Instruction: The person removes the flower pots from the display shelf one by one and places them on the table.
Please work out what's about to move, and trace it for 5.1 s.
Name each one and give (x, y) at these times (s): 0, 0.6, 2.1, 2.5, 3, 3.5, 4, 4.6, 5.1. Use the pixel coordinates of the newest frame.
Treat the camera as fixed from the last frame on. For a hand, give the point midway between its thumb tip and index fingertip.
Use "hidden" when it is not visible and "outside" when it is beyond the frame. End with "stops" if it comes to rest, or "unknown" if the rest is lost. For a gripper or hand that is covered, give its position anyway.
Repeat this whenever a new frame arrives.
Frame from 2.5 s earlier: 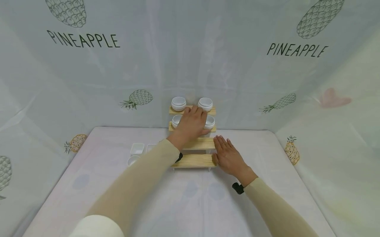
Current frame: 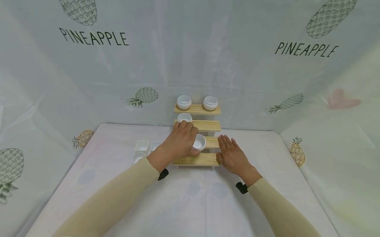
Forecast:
small round white pot: (199, 142) (174, 154) (154, 175) stops
left hand: (197, 145) (173, 157) (151, 179) (150, 179) (152, 175) (166, 137) (183, 121) (185, 121) (183, 127)

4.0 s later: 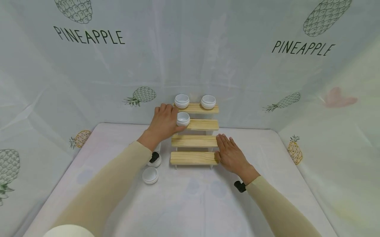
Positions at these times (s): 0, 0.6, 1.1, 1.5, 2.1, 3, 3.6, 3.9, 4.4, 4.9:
small round white pot: (183, 119) (184, 119) (182, 124) (177, 129) (156, 142) (130, 173) (132, 174) (132, 175) stops
left hand: (181, 120) (183, 120) (180, 126) (175, 130) (154, 144) (127, 175) (130, 179) (130, 179) (129, 178) (135, 154)

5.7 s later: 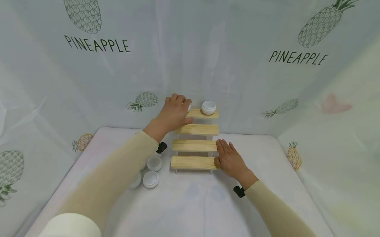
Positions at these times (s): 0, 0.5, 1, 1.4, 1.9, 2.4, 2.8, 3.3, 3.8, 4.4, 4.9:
small round white pot: (208, 107) (208, 107) (211, 107) (211, 108) (207, 112) (189, 127) (167, 146) (150, 182) (147, 194) stops
left hand: (191, 110) (208, 107) (210, 108) (211, 110) (207, 112) (188, 129) (167, 148) (149, 186) (146, 198) stops

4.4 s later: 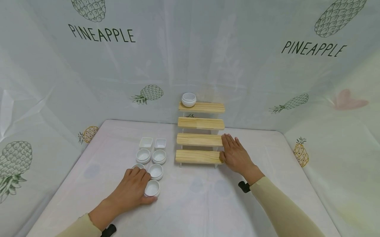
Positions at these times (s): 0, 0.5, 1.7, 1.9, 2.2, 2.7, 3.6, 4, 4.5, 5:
small round white pot: (189, 99) (189, 99) (189, 99) (189, 99) (190, 100) (191, 99) (187, 102) (177, 113) (157, 142) (134, 176)
left hand: (151, 193) (151, 194) (174, 111) (181, 104) (187, 100) (190, 100) (187, 104) (177, 114) (158, 143) (134, 180)

